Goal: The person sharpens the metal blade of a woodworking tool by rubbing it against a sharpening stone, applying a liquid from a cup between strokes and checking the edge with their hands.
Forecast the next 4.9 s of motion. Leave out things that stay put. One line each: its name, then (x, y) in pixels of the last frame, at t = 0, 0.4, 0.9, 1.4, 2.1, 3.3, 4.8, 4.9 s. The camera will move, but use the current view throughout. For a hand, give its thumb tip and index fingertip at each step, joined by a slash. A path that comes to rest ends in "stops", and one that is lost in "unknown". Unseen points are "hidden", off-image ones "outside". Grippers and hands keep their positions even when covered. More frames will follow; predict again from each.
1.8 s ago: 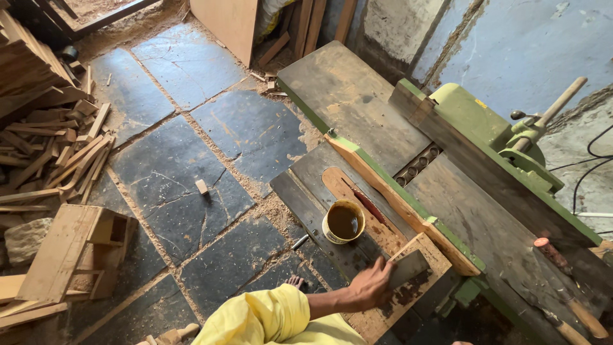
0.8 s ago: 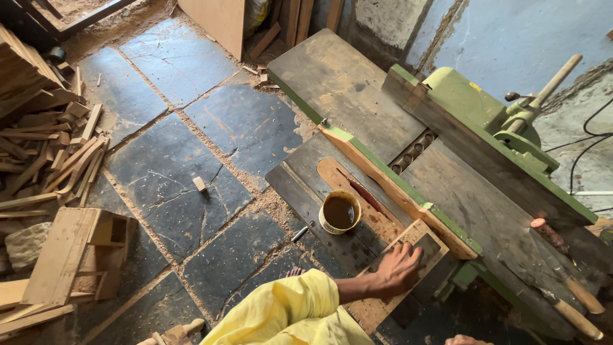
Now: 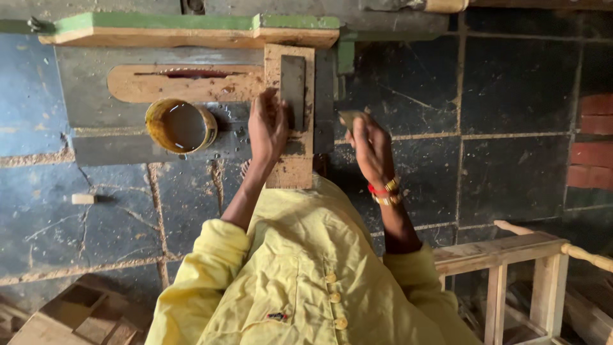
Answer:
wide chisel with dark brown handle: (362, 134) (343, 122) (354, 119) (354, 118) (362, 105) (351, 107) (337, 135) (337, 135)
left hand: (284, 100)/(275, 90) (301, 116)/(285, 102) (289, 92)/(293, 84) (296, 99)/(296, 105) (325, 64)/(331, 68) (296, 90)/(313, 106) (314, 90)/(314, 115) (311, 91)/(311, 116)
right hand: (359, 118)/(345, 118) (331, 113)/(331, 111) (313, 108)/(312, 95) (308, 108)/(308, 95) (315, 105)/(318, 102) (303, 103)/(314, 97) (331, 141)/(317, 131) (334, 142)/(318, 131)

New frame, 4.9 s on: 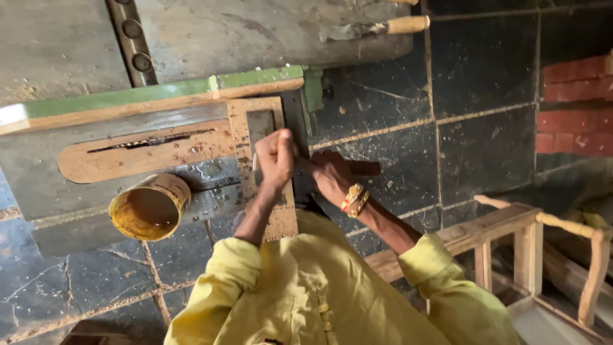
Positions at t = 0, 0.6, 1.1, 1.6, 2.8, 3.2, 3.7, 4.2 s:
wide chisel with dark brown handle: (319, 166) (328, 149) (324, 123) (326, 143) (326, 141) (324, 154) (313, 136) (325, 128)
left hand: (284, 130)/(287, 152) (262, 114)/(271, 136) (253, 109)/(266, 116) (265, 117)/(279, 141) (269, 109)/(270, 135) (267, 126)/(271, 144) (239, 108)/(249, 136) (280, 157)/(269, 124)
right hand: (316, 167)/(297, 158) (302, 155)/(288, 150) (295, 136)/(285, 133) (302, 158)/(290, 155) (303, 151)/(289, 148) (297, 164)/(284, 161) (277, 148)/(272, 146) (287, 137)/(285, 133)

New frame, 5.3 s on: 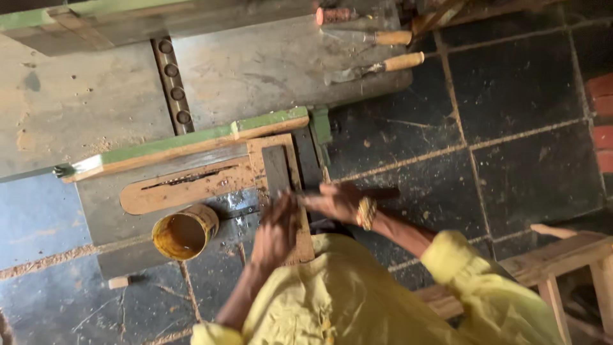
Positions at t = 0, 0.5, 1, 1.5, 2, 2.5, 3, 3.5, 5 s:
wide chisel with dark brown handle: (341, 196) (339, 194) (328, 185) (336, 168) (331, 151) (324, 156) (326, 171) (332, 195) (324, 157)
left hand: (289, 211)/(288, 187) (287, 208)/(282, 184) (278, 205)/(273, 182) (290, 194)/(280, 164) (285, 185)/(285, 167) (274, 195)/(270, 178) (282, 210)/(277, 196) (280, 210)/(280, 197) (270, 191)/(267, 176)
right hand: (310, 204)/(298, 196) (309, 205)/(302, 199) (295, 197)/(291, 191) (302, 179)/(303, 172) (303, 167)/(300, 161) (292, 181)/(293, 173) (295, 189)/(293, 186) (300, 200)/(294, 195) (292, 181)/(284, 173)

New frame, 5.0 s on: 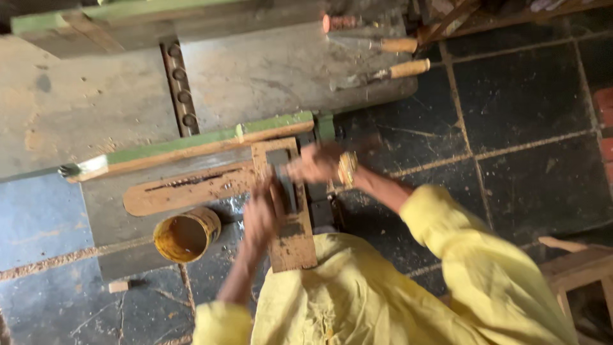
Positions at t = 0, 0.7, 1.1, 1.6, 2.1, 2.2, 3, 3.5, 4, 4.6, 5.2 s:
dark grey sharpening stone: (283, 180) (283, 180) (275, 180) (287, 183) (286, 193) (292, 191) (294, 196) stops
wide chisel with dark brown handle: (328, 159) (345, 190) (338, 154) (356, 216) (337, 200) (342, 193) (360, 175) (369, 176) (367, 183) (364, 191) (341, 165)
left hand: (273, 190)/(271, 176) (294, 209)/(293, 192) (273, 170)/(264, 155) (301, 186)/(267, 168) (276, 203)/(261, 192) (274, 199)/(261, 190) (301, 147)/(316, 157) (311, 155)/(326, 170) (324, 171)/(339, 182) (314, 182)/(328, 192) (287, 154)/(304, 162)
right hand: (295, 182)/(288, 173) (315, 204)/(309, 197) (309, 152)/(303, 139) (363, 193)/(342, 192) (324, 198)/(309, 184) (323, 198)/(306, 186) (335, 183)/(332, 180) (344, 185)/(334, 166) (350, 198)/(339, 189) (352, 202)/(330, 194) (312, 184)/(312, 180)

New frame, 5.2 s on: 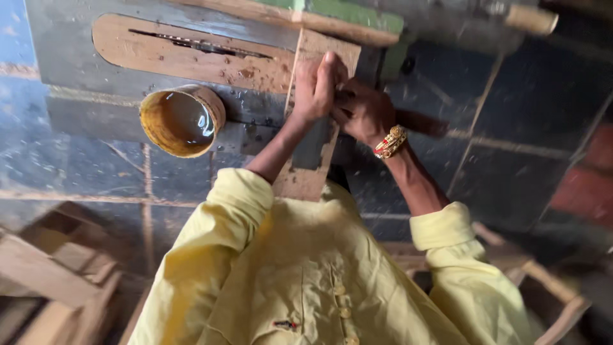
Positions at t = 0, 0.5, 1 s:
wide chisel with dark brown handle: (378, 111) (379, 122) (363, 155)
left hand: (326, 63)/(337, 84) (321, 71)/(329, 96) (315, 117)/(320, 138)
right hand: (331, 114)/(334, 110) (321, 131)/(328, 121) (321, 157)/(326, 147)

